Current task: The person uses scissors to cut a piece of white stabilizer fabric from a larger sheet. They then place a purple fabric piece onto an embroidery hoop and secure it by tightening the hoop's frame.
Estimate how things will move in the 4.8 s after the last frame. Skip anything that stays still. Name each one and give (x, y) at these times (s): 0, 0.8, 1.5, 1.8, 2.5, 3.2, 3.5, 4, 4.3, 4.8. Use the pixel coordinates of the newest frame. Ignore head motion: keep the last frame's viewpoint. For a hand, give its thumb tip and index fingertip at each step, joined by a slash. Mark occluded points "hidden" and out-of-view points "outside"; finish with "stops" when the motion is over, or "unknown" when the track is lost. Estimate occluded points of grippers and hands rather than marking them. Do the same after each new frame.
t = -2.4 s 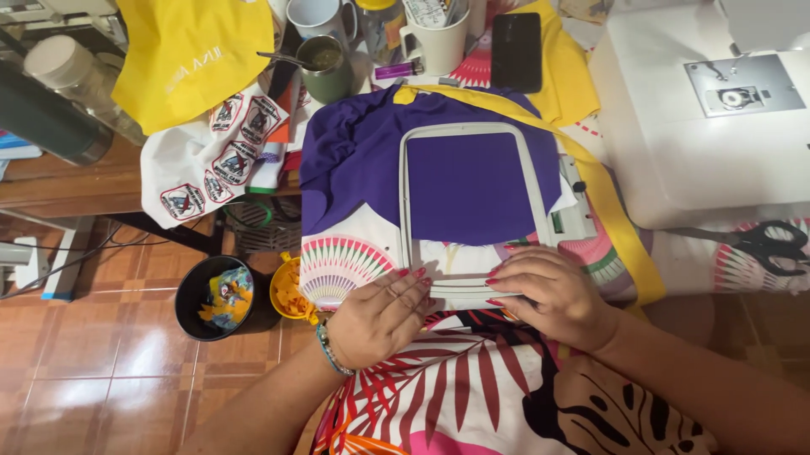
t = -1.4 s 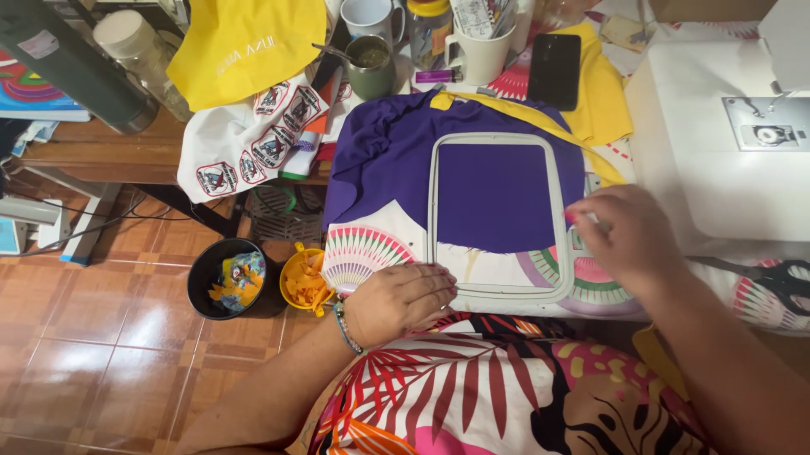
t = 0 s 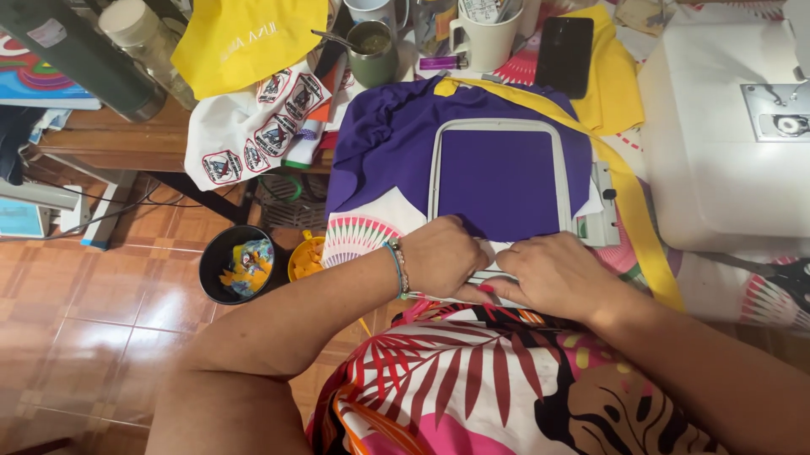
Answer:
left hand: (494, 303)/(465, 273) (448, 243)/(421, 231) (443, 232)/(420, 241) (443, 231)/(421, 243) (435, 141)/(442, 117) (433, 144)/(447, 120) (402, 120)/(418, 102) (400, 122)/(416, 100) (413, 129)/(434, 106) (444, 106)/(461, 98)
right hand: (489, 287)/(511, 273) (592, 188)/(611, 181) (575, 176)/(601, 186) (586, 171)/(603, 182) (585, 149)/(606, 140) (548, 165)/(548, 135) (547, 165)/(548, 132) (557, 164)/(556, 133) (600, 128)/(584, 117) (574, 131)/(553, 119)

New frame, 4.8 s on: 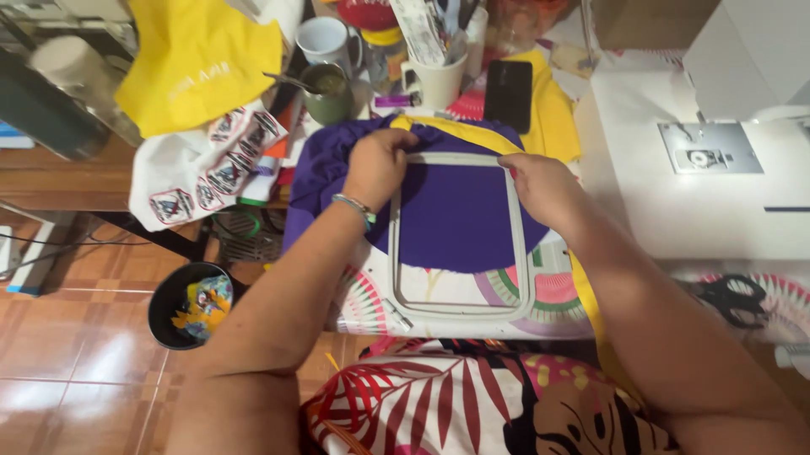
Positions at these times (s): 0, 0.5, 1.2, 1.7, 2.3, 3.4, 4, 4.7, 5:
left hand: (399, 149)/(415, 142) (406, 162)/(426, 150) (399, 172)/(407, 163) (400, 173)/(408, 158) (388, 154)/(395, 139) (395, 165)/(412, 149) (410, 190)/(421, 170) (407, 188)/(420, 161) (406, 186)/(420, 160)
right hand: (519, 172)/(501, 160) (521, 157)/(502, 140) (510, 199)/(502, 173) (510, 199)/(502, 172) (569, 158)/(551, 144) (529, 174)/(540, 156) (524, 175)/(512, 165) stops

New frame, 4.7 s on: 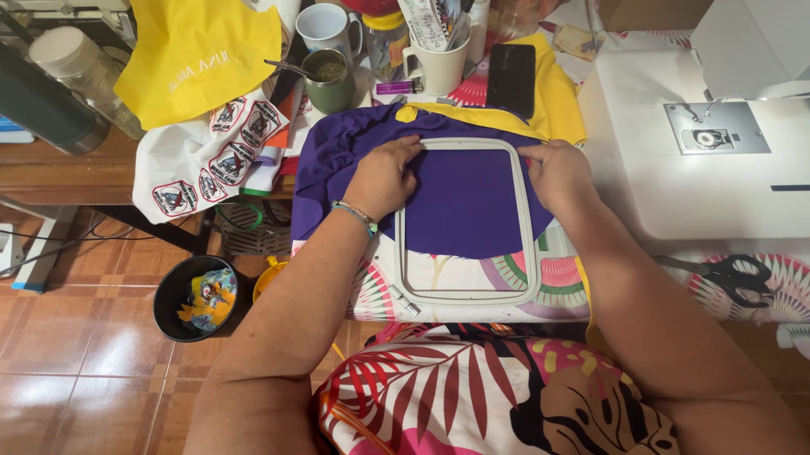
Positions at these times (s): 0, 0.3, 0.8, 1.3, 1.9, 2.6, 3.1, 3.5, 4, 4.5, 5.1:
grey embroidery hoop: (466, 221) (467, 221) (467, 222) (463, 217) (456, 219) (469, 229) (462, 228) (456, 224) (468, 243) stops
left hand: (411, 174)/(424, 147) (411, 172)/(424, 145) (410, 174)/(423, 147) (405, 173)/(421, 144) (435, 193)/(435, 153) (427, 192)/(418, 153) (405, 162)/(418, 157) (405, 160)/(418, 155) (412, 172)/(422, 163) (411, 164)/(423, 161) (409, 164)/(420, 156)
right hand: (536, 159)/(521, 150) (531, 160)/(519, 151) (522, 169)/(512, 159) (507, 179)/(509, 171) (469, 261)/(448, 220) (510, 202)/(478, 180) (477, 183)/(468, 163) (408, 330)/(426, 322) (425, 341)/(424, 346) (421, 342)/(424, 346) (485, 127)/(475, 119)

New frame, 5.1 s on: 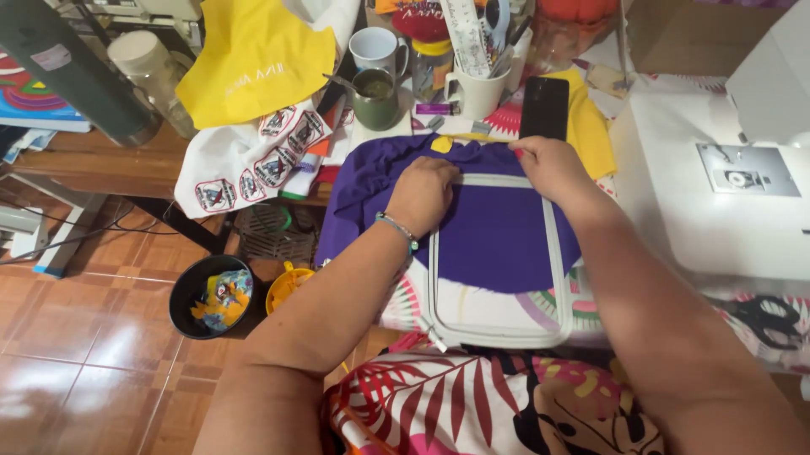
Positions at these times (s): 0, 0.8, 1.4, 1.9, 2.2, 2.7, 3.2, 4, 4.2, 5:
grey embroidery hoop: (497, 259) (503, 234) stops
purple fabric with yellow strap: (468, 212) (473, 206) (477, 193) (477, 190) (478, 189) (487, 186) (491, 182) (487, 185) (482, 187) (485, 180)
left hand: (447, 182)/(458, 176) (483, 148)/(480, 133) (456, 124)/(464, 107) (443, 119)/(449, 105) (437, 118)/(451, 102) (437, 113)/(451, 92) (439, 108)/(455, 86) (445, 108)/(449, 116) (442, 110)/(455, 110) (444, 112)/(457, 104)
right hand: (523, 153)/(513, 144) (528, 150)/(532, 130) (567, 120)/(562, 120) (574, 110)/(578, 109) (577, 115)/(579, 118) (580, 110)/(582, 115) (582, 107)/(583, 112) (586, 118)/(585, 119) (587, 120)/(588, 120) (593, 110)/(593, 115)

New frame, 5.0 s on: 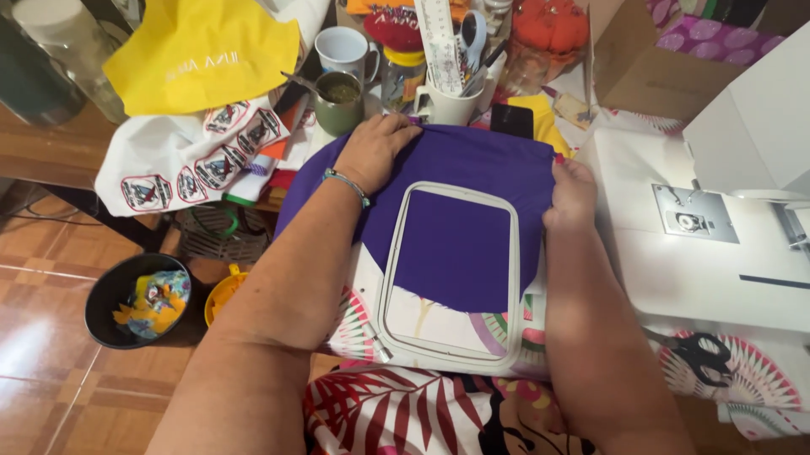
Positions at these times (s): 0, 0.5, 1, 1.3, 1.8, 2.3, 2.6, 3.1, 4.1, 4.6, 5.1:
left hand: (406, 138)/(420, 131) (401, 143)/(419, 130) (400, 145)/(420, 135) (403, 148)/(430, 138) (399, 210)/(415, 191) (398, 207)/(417, 185) (395, 207)/(418, 184) (395, 206)/(417, 186) stops
right hand: (554, 154)/(554, 158) (553, 158)/(555, 164) (550, 159)/(549, 162) (525, 163)/(540, 149) (397, 371)/(417, 347) (402, 366)/(414, 339) (389, 365)/(410, 337) (386, 361)/(406, 338) (391, 370)/(409, 334) (487, 361)/(492, 328) (484, 384)/(488, 359)

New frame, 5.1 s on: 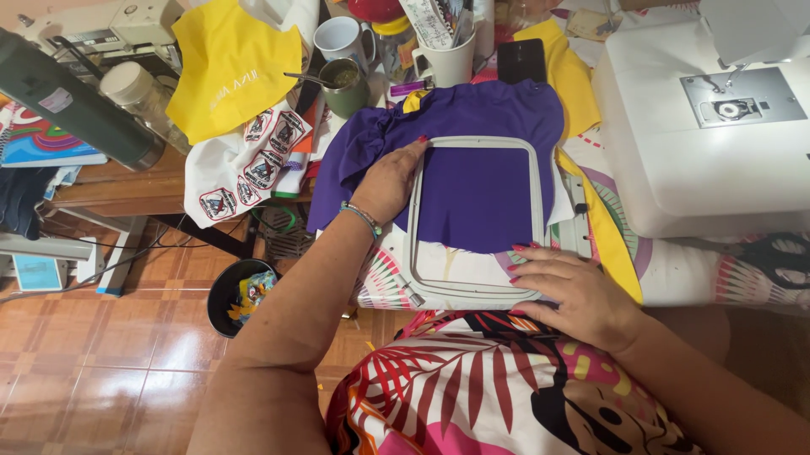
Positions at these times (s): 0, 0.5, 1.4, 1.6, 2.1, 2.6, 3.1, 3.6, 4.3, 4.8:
right hand: (517, 308)/(518, 285) (512, 308)/(517, 279) (535, 146)/(544, 113) (547, 145)/(538, 127) (552, 147)/(539, 130) (490, 254)/(484, 219) (491, 187)/(520, 148) (494, 187)/(522, 149) (492, 190)/(521, 148) (488, 189)/(519, 144)

